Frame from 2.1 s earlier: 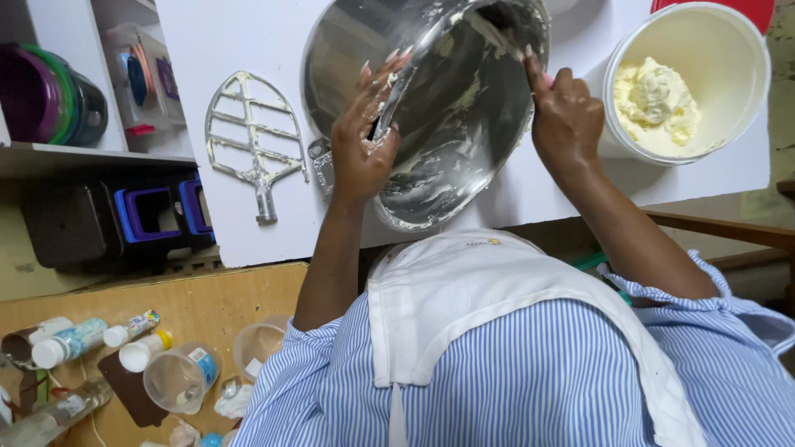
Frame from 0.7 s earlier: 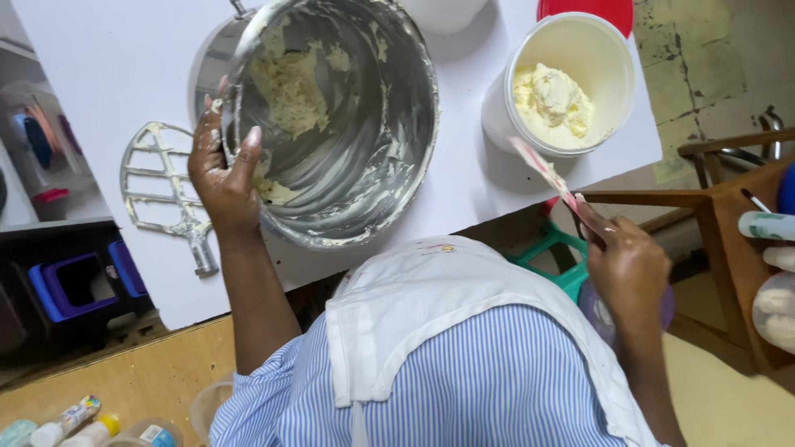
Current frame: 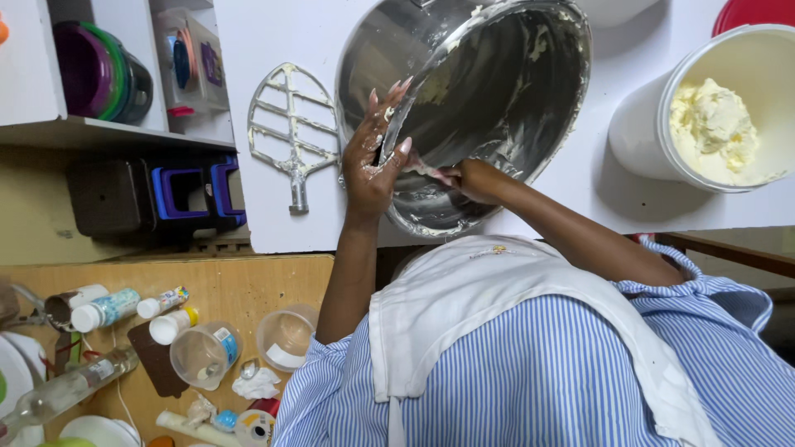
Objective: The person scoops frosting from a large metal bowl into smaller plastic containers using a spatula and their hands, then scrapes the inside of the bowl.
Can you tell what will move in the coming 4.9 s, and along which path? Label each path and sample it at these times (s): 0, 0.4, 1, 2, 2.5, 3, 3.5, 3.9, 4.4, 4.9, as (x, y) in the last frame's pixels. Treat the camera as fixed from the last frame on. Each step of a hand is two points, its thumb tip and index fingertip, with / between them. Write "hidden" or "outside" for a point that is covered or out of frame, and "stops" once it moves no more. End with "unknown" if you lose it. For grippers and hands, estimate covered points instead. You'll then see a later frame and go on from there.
large steel mixing bowl: (465, 109) (452, 111) (457, 97) (466, 114) (460, 97) (464, 83) (423, 65) (455, 55) (515, 44) (462, 88)
pink spatula: (435, 174) (424, 148) (726, 179) (475, 203) (714, 191) (718, 187) (726, 269) (721, 230) (701, 204) (547, 120)
left hand: (407, 138)/(397, 95) (384, 138)/(360, 98) (398, 103)/(378, 62) (449, 131)/(445, 95) (389, 93)/(375, 56) (401, 14)/outside outside (413, 171)/(332, 170) (392, 89)/(364, 54) (374, 89)/(372, 37)
right hand: (445, 179)/(438, 175) (445, 164)/(431, 141) (722, 238)/(728, 244) (506, 215)/(484, 203) (711, 256)/(717, 220) (724, 232)/(706, 218) (763, 312)/(752, 303) (754, 281)/(741, 267) (720, 248)/(706, 232) (584, 174)/(580, 137)

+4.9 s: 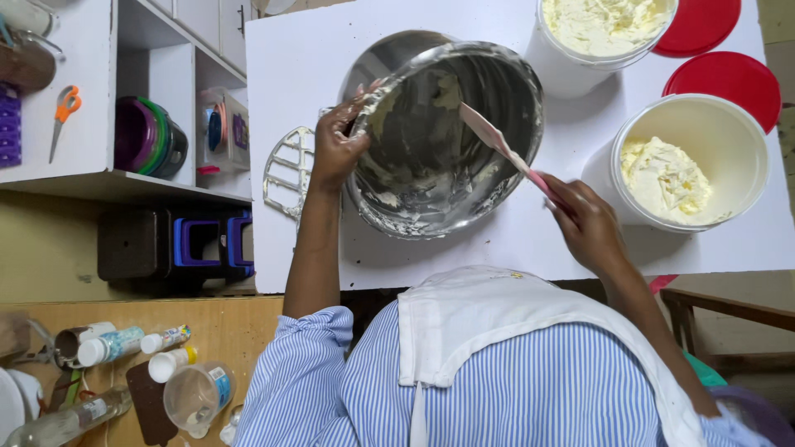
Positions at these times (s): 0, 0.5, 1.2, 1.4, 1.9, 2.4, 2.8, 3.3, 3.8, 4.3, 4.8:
large steel mixing bowl: (442, 134) (447, 155) (454, 150) (453, 149) (456, 150) (455, 145) (454, 140) (456, 141) (443, 128) (453, 129) (453, 137)
pink spatula: (514, 159) hidden hidden hidden (459, 148) (450, 177) (443, 187) (428, 191) (640, 173) (720, 210) (712, 203)
left hand: (371, 134)/(369, 95) (374, 145)/(386, 103) (392, 142)/(411, 102) (393, 140)/(409, 101) (399, 144)/(415, 101) (404, 136)/(407, 95) (400, 133)/(399, 94) (394, 128)/(389, 88) (380, 134)/(376, 88) (391, 126)/(384, 82) (396, 135)/(395, 92)
right hand: (550, 204)/(543, 172) (424, 113)/(429, 115) (441, 139)/(451, 151) (469, 125)/(449, 110) (455, 149)/(453, 146) (473, 197)/(468, 190) (456, 200)/(446, 186) (455, 206)/(434, 191) (658, 222)/(655, 195) (724, 262)/(740, 239) (781, 236)/(740, 208)

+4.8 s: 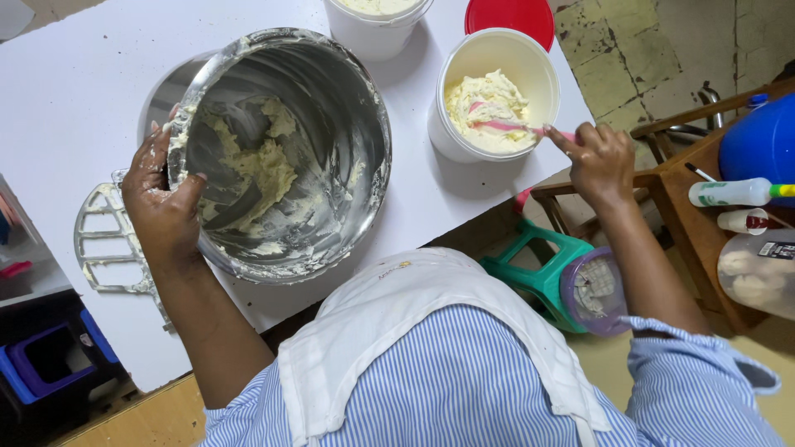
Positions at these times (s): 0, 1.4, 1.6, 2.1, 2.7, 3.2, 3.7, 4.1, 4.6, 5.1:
large steel mixing bowl: (268, 154) (262, 154) (260, 155) (264, 147) (265, 151) (270, 144) (267, 153) (277, 178) (278, 168) (278, 168)
pink spatula: (527, 128) (540, 144) (531, 148) (510, 108) (512, 157) (536, 137) (514, 179) (409, 149) (296, 118) (303, 161)
left hand: (198, 176)/(169, 129) (195, 174)/(166, 122) (194, 175)/(169, 116) (186, 165)/(152, 115) (193, 169)/(156, 124) (194, 159)/(162, 110) (199, 168)/(176, 117) (201, 176)/(188, 125) (191, 162)/(163, 104) (203, 186)/(186, 132)
right hand: (579, 140)/(546, 126) (552, 145)/(562, 160) (544, 158)/(552, 171) (525, 122)/(511, 123) (559, 196)/(532, 168) (555, 188)/(551, 169) (547, 230)/(544, 217) (335, 109)/(339, 114) (312, 112)/(323, 123) (326, 167)/(328, 162)

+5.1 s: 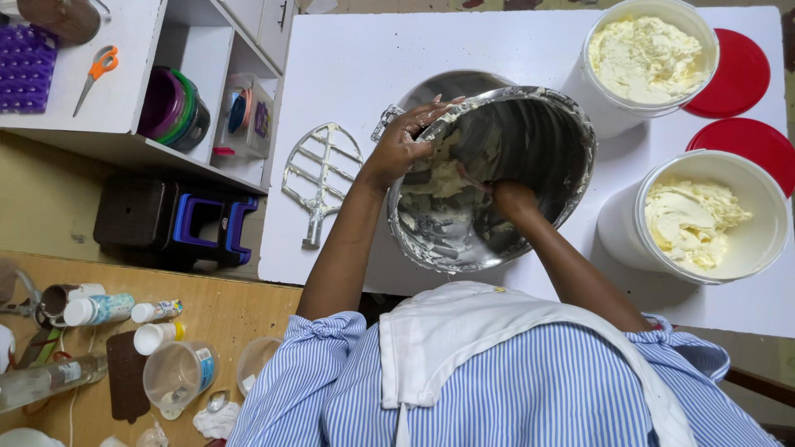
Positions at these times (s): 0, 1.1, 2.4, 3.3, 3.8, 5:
large steel mixing bowl: (489, 171) (482, 142) (491, 157) (489, 145) (494, 148) (492, 165)
pink spatula: (477, 184) outside (468, 227) (778, 232) (690, 291) (548, 180)
left hand: (428, 156)/(447, 114) (425, 127)/(428, 81) (442, 179)/(459, 135) (425, 142)/(432, 96) (443, 140)/(456, 90) (450, 187)/(474, 148)
right hand: (493, 197)/(495, 195) (766, 307)/outside (478, 232)/(460, 223) (756, 285)/(782, 263) (715, 348)/(757, 351) (582, 209)/(563, 186)

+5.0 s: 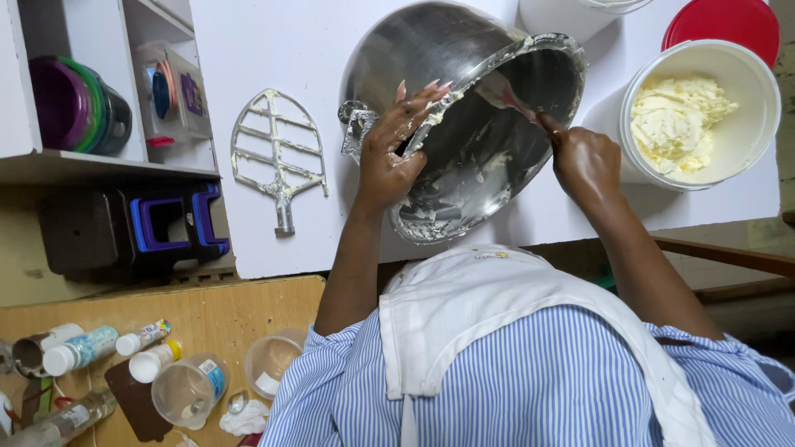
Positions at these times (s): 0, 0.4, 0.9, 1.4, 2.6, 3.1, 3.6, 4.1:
large steel mixing bowl: (463, 118) (467, 116) (466, 119) (472, 92) (442, 95) (456, 123) stops
pink spatula: (524, 110) (456, 211) (506, 186) (671, 152) (665, 226) (405, 88) (413, 99) (459, 79)
left hand: (420, 153)/(439, 103) (433, 138)/(442, 91) (440, 140)/(455, 96) (422, 117)/(422, 69) (352, 83)/(329, 36) (377, 104)/(377, 44) (381, 109)/(385, 48) (388, 117)/(402, 59)
right hand: (566, 137)/(541, 114) (494, 228)/(469, 211) (534, 206)/(524, 200) (661, 203)/(678, 172) (701, 264)/(686, 255) (414, 74)/(412, 89) (427, 89)/(435, 102) (473, 79)/(476, 93)

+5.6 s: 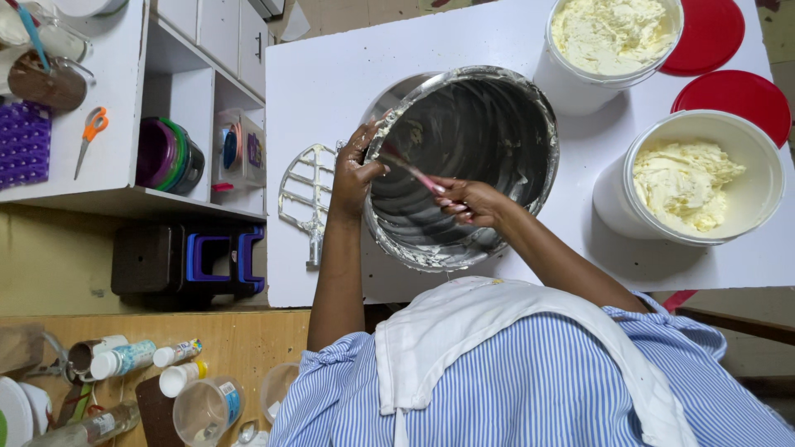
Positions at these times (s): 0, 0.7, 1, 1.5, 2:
large steel mixing bowl: (460, 168) (439, 135) (447, 142) (463, 173) (456, 162)
pink spatula: (420, 176) (691, 245) (667, 263) (479, 140) (480, 166)
left hand: (385, 175)/(381, 127) (370, 136)/(358, 97) (374, 139)/(358, 96) (398, 192)/(392, 140) (389, 192)/(373, 147)
right hand: (441, 194)/(427, 179) (722, 306)/(704, 266) (725, 322)/(705, 283) (486, 148)/(482, 155) (497, 174)/(502, 185)

